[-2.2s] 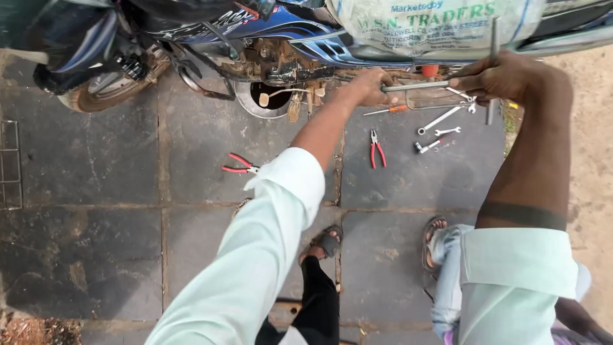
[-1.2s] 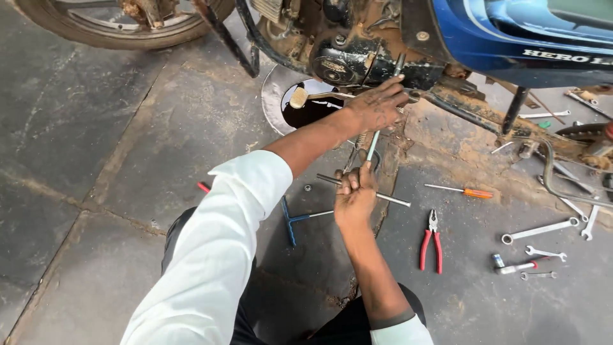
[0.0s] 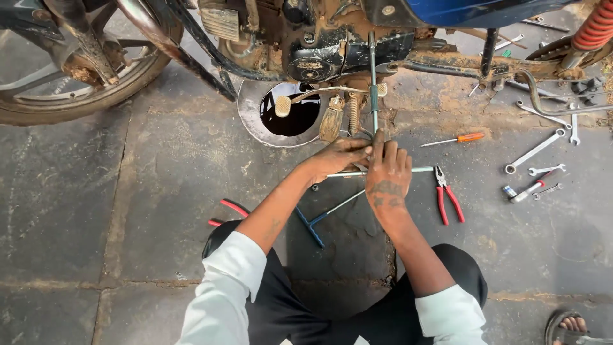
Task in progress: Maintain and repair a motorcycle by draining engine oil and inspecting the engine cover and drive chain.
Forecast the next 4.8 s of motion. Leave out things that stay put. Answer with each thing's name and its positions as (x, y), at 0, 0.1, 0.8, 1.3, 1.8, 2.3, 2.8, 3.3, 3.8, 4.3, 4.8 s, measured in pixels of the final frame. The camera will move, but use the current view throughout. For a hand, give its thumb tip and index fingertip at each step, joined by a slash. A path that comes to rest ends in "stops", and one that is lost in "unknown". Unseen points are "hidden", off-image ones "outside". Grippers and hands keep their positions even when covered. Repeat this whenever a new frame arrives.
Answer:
silver T-handle socket wrench: (375, 125) (373, 119) (365, 129) (364, 130) (366, 131) (350, 130) (355, 129) (365, 131) (357, 129) (370, 129) (364, 131)
left hand: (368, 145)/(376, 144) (377, 148)/(382, 148) (380, 142)/(383, 142) (379, 143)/(380, 137) (383, 141)/(385, 136) (373, 132)/(374, 131) (384, 137)/(385, 129) (383, 139)/(383, 132) (384, 131)/(384, 130) (389, 140)/(389, 135) (387, 138)/(387, 135)
right hand: (380, 155)/(382, 127) (382, 158)/(385, 125) (355, 210)/(350, 203) (384, 175)/(381, 180) (388, 181)/(342, 186) (347, 205)/(352, 195) (379, 170)/(378, 163) (378, 174)/(390, 174) (382, 182)/(343, 182) (369, 193)/(378, 185) (391, 185)/(357, 189)

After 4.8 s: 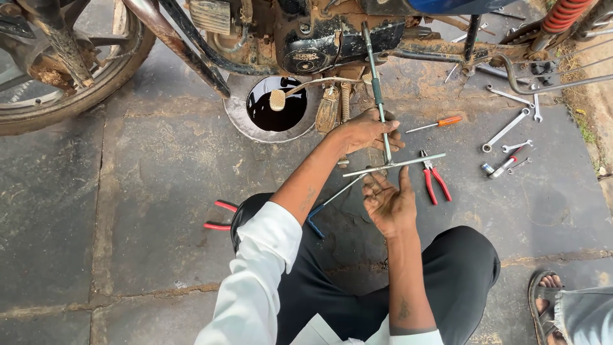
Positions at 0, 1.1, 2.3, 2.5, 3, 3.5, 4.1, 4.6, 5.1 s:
silver T-handle socket wrench: (382, 117) (363, 121) (272, 220) (258, 224) (236, 240) stops
black engine sprocket cover: (372, 37) (372, 37) (372, 37) (372, 37) (372, 37) (377, 49) (375, 50) (374, 46) (387, 56)
left hand: (396, 125)/(394, 123) (397, 123)/(392, 131) (298, 227)/(296, 221) (303, 219)/(301, 207) (321, 138)/(305, 118) (370, 60)/(362, 33) (383, 58)/(374, 28) (381, 57)/(378, 19) (407, 71)/(416, 38)
right hand: (406, 167)/(374, 175) (406, 96)/(409, 90) (353, 191)/(347, 180) (386, 94)/(375, 90) (375, 76)/(375, 64) (374, 77)/(375, 68) (378, 84)/(378, 70) (380, 84)/(382, 66) (388, 86)/(391, 69)

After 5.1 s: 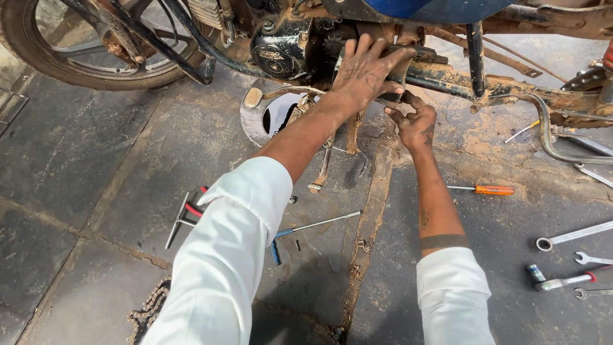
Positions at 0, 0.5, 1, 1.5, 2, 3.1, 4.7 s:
black engine sprocket cover: (375, 69) (375, 78) (371, 81) (375, 84) (387, 86) (350, 54) (370, 200)
left hand: (398, 93)/(413, 49) (400, 106)/(406, 59) (319, 134)/(321, 99) (306, 142)/(251, 98) (307, 143)/(255, 99) (276, 82)/(267, 91) (297, 106)/(285, 104)
right hand: (386, 111)/(397, 92) (383, 109)/(399, 94) (380, 102)/(398, 101) (389, 110)/(403, 108) (403, 115)/(409, 108) (378, 72)/(372, 52) (388, 247)/(386, 246)

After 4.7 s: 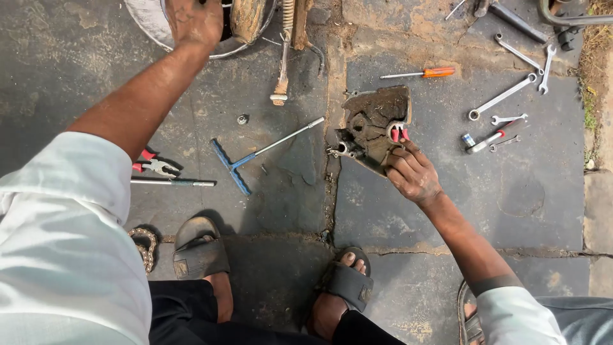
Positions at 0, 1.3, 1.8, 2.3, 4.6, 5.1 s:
black engine sprocket cover: (374, 127) (507, 207) (492, 199) (411, 169) outside hidden
right hand: (391, 169)/(392, 171) (530, 233)/(520, 225) (516, 222)/(508, 214) (435, 173)/(438, 174) unknown

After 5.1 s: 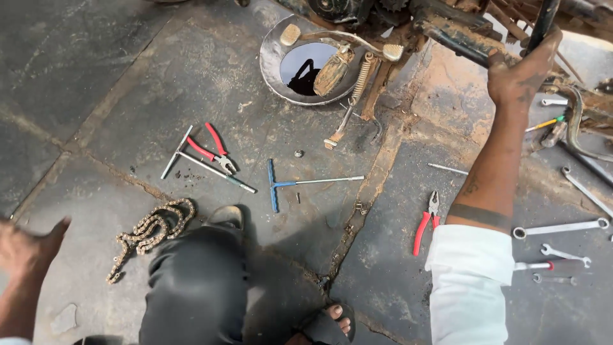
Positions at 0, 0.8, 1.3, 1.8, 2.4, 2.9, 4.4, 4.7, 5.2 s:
blue T-handle socket wrench: (305, 182) (321, 191) (324, 195) (418, 174) (404, 119) (408, 110) (400, 112) (403, 98) (407, 105)
left hand: (71, 222)/(26, 224) (306, 187)/(308, 186) (305, 198)/(309, 189) (377, 192)/(385, 187) (386, 96)/(377, 107) (389, 85)/(382, 94) (340, 33)/(299, 14) (379, 128)/(382, 105) (369, 178)/(338, 149)
right hand: (499, 57)/(566, 28) (345, 219)/(348, 220) (283, 236)/(289, 224) (316, 217)/(345, 203) (348, 141)/(353, 131) (356, 132)/(354, 127) (345, 130)/(364, 125) (340, 129)/(354, 118) (392, 155)/(381, 137)

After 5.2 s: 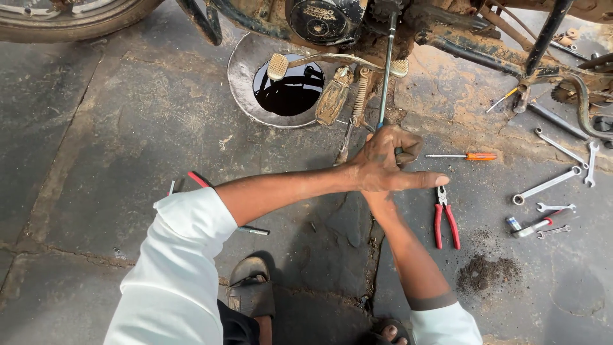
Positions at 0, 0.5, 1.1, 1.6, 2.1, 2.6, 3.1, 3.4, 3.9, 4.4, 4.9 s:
blue T-handle socket wrench: (382, 110) (391, 105) (381, 117) (380, 107) (370, 104) (356, 112) (370, 113) (375, 114) (370, 115) (376, 116) (366, 115)
left hand: (438, 183)/(392, 165) (348, 133)/(340, 138) (388, 71)/(392, 68) (388, 64)/(388, 47) (400, 135)/(373, 155) (311, 112)/(309, 130) (373, 138)/(367, 143) (379, 132)/(374, 129) (379, 114)/(374, 112) (381, 107)/(379, 99) (376, 93)/(373, 89)
right hand: (408, 157)/(394, 144) (388, 157)/(395, 115) (371, 139)/(368, 144) (376, 132)/(371, 135) (354, 142)/(352, 137) (352, 155)/(357, 112) (349, 169)/(383, 134) (356, 176)/(387, 166) (388, 177)/(350, 176) (314, 208)/(319, 207) (355, 183)/(348, 190)

